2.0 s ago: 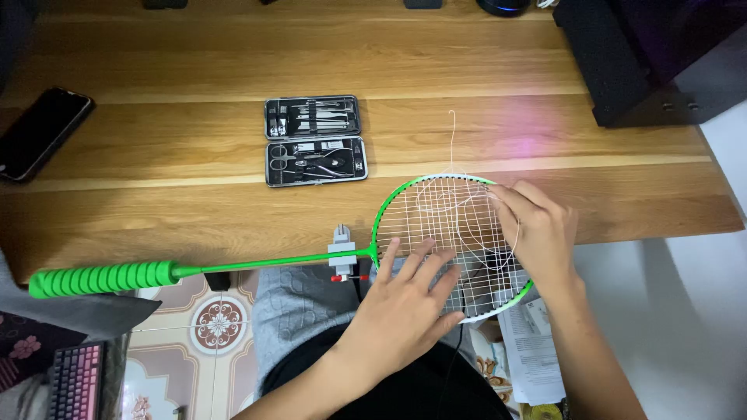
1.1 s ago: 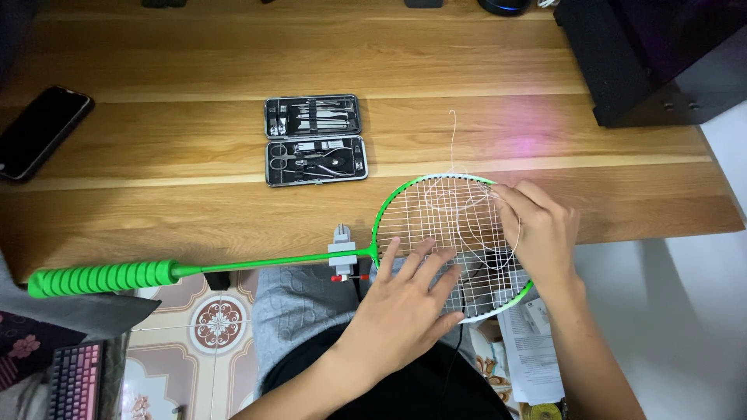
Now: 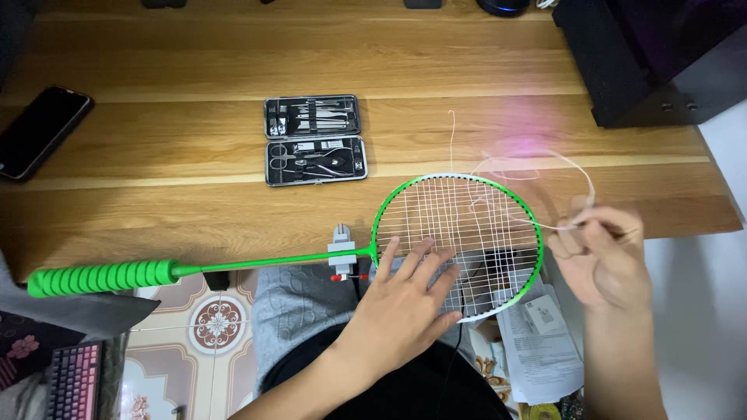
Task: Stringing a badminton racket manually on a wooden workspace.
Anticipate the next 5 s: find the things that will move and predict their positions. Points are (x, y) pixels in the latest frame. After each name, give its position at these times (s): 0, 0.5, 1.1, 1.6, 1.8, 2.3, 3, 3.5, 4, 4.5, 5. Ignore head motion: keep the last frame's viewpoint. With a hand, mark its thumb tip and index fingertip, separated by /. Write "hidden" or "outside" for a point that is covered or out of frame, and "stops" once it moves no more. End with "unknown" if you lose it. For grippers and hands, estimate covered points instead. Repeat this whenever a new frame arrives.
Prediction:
white racket string: (549, 175) (495, 192) (495, 177) (495, 177) (495, 177) (482, 189) (467, 243) (483, 267) (498, 331) (508, 332) (526, 333)
metal tweezers: (572, 228) (552, 201) (573, 175) (573, 175) (572, 176) (570, 178) stops
left hand: (456, 318)/(453, 270) (457, 319)/(454, 271) (457, 321)/(456, 271) (458, 320)/(457, 270) (457, 320)/(457, 268) (462, 319)/(459, 267) (454, 279)/(456, 236) (468, 306)/(468, 300) (502, 410)/(496, 404) outside outside
right hand: (593, 232)/(577, 236) (536, 204)/(532, 188) (555, 169)/(564, 161) (558, 173)/(567, 163) (551, 178)/(551, 166) (490, 204)/(496, 190) (492, 318)/(492, 304) (494, 360)/(495, 350) (490, 299)/(474, 277) (483, 250)/(477, 232) (473, 268)/(469, 256)

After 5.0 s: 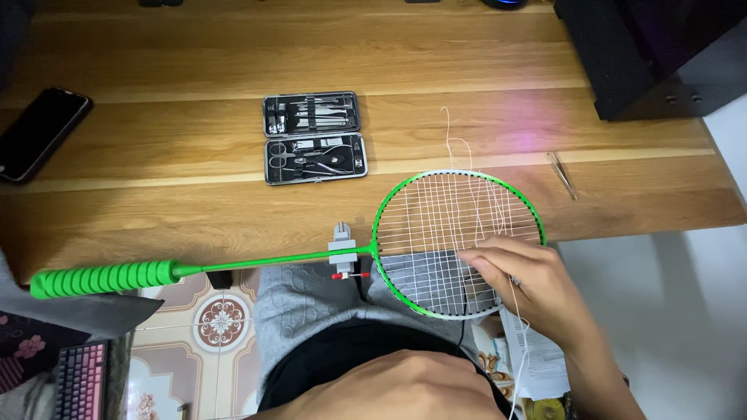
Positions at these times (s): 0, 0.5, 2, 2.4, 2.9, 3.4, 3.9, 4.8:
white racket string: (521, 327) (522, 329) (540, 89) (504, 93) (515, 125) (515, 125) (501, 156) (490, 156)
left hand: outside outside (376, 229)/(407, 191) (383, 241)/(415, 207) (388, 249)/(415, 215) (392, 254)/(421, 221) (399, 257)/(426, 225) (398, 261)/(425, 230)
right hand: (470, 263)/(466, 251) (465, 285)/(458, 272) (569, 109)/(565, 140) (523, 80)/(521, 99) (564, 100)/(562, 103) (572, 121)/(574, 128) (480, 190)/(484, 185) (467, 191)/(473, 187)

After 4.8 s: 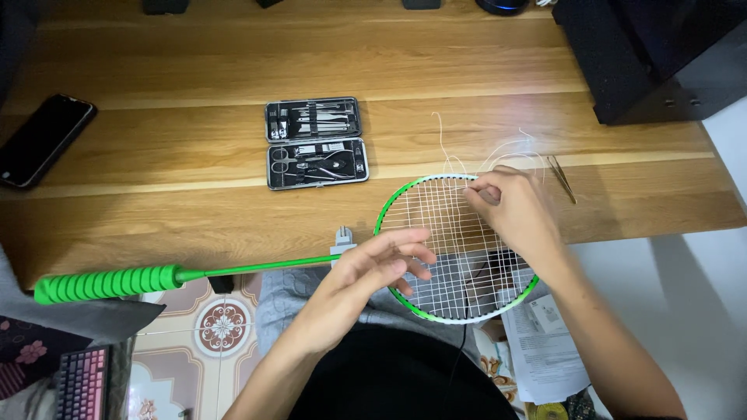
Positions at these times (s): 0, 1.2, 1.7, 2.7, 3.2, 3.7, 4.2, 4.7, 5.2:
white racket string: (490, 160) (494, 160) (531, 182) (448, 230) (440, 266) (424, 350) (384, 277) (329, 248) (337, 211)
left hand: (400, 263)/(426, 232) (407, 268)/(431, 241) (416, 275)/(432, 242) (412, 252)/(414, 225) (413, 255)/(423, 243) (401, 242)/(419, 228) (218, 189)/(224, 186) (165, 200)/(160, 191) (127, 208)/(124, 195)
right hand: (468, 194)/(473, 190) (471, 202)/(474, 192) (464, 223)/(466, 213) (413, 305)/(411, 279) (406, 364)/(395, 351) (417, 397)/(417, 387) (473, 332)/(480, 326) (520, 277)/(520, 280) (568, 167)/(557, 178)

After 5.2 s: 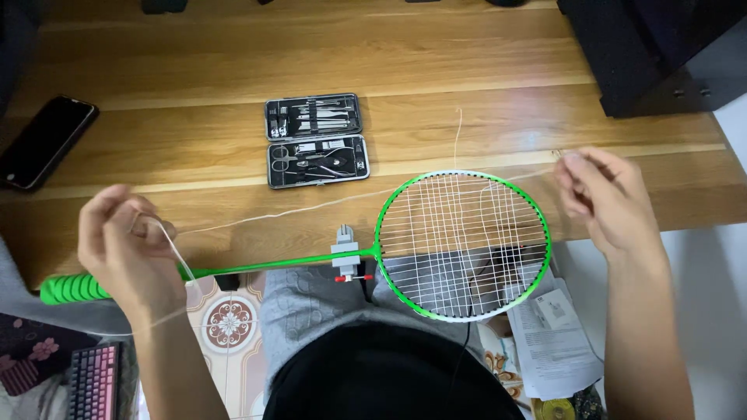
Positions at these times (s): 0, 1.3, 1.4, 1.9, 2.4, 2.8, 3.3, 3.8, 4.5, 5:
white racket string: (327, 205) (354, 142) (355, 138) (346, 204) (362, 200) (392, 167) (491, 266) (440, 386) (460, 309) (485, 242)
left hand: (126, 205)/(123, 193) (316, 212)/(293, 197) (316, 213)/(292, 198) (317, 216)/(291, 199) (309, 204)/(295, 202) (306, 201)/(301, 202) (309, 204)/(303, 206) (428, 285)/(454, 298) (338, 245)/(324, 281) (288, 201)/(283, 234)
right hand: (571, 158)/(561, 170) (472, 199)/(475, 192) (473, 201)/(475, 196) (483, 254)/(489, 254) (509, 278)/(503, 259) (490, 307)/(484, 255) (509, 374)/(492, 328) (429, 414)/(400, 401) (580, 332)/(557, 347) outside/(723, 332)

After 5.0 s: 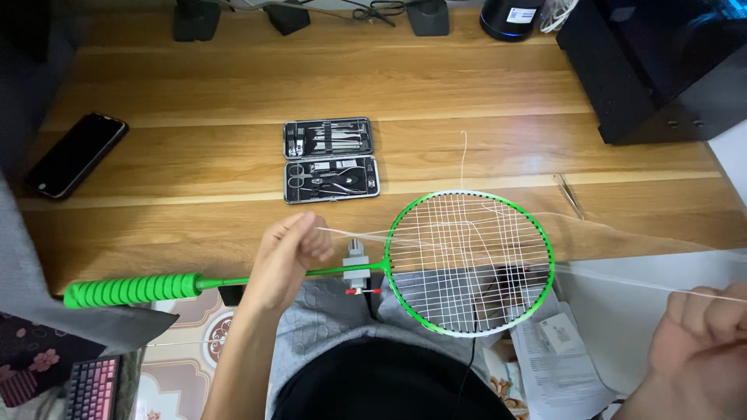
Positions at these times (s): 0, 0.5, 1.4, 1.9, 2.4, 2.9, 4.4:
white racket string: (490, 254) (338, 253) (354, 195) (396, 235) (418, 278) (376, 315) (519, 357)
left hand: (307, 213)/(300, 244) (234, 193)/(252, 224) (248, 194)/(251, 219) (312, 223)/(321, 235) (401, 297)/(399, 286) (333, 252)/(350, 245) (408, 271)/(411, 257)
right hand: (743, 306)/(722, 346) (659, 284)/(638, 281) (470, 229)/(471, 224) (437, 283)/(434, 265) (389, 352)/(373, 322) (394, 351)/(387, 337) (622, 292)/(599, 289)

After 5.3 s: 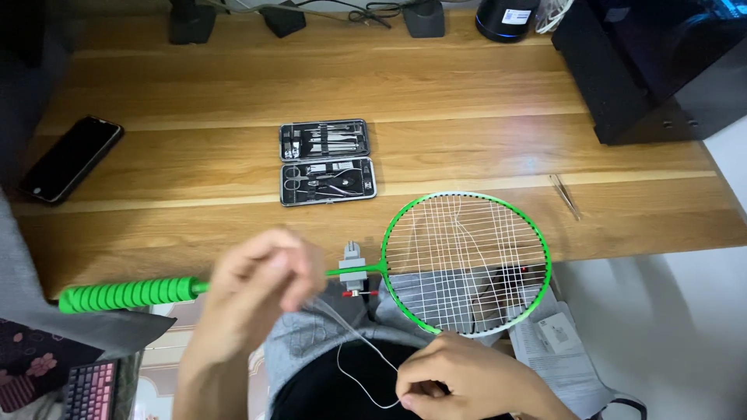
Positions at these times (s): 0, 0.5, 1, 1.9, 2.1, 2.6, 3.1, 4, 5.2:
white racket string: (368, 344) (361, 241) (407, 316) (347, 266) (348, 266) (347, 243) (406, 307) (359, 371) (333, 285)
left hand: (282, 257)/(302, 274) (249, 215)/(266, 217) (403, 339)/(399, 339) (366, 289)/(365, 308) (366, 287)/(367, 306) (355, 269)/(366, 264) (369, 281)/(384, 290) (316, 304)/(324, 318) (160, 201)/(168, 201)
right hand: (411, 403)/(415, 401) (433, 337)/(428, 337) (425, 325)/(401, 295) (467, 238)/(470, 232) (469, 239)/(472, 232) (463, 275)/(468, 268) (392, 377)/(371, 338) (384, 413)/(377, 402) (475, 343)/(480, 343)

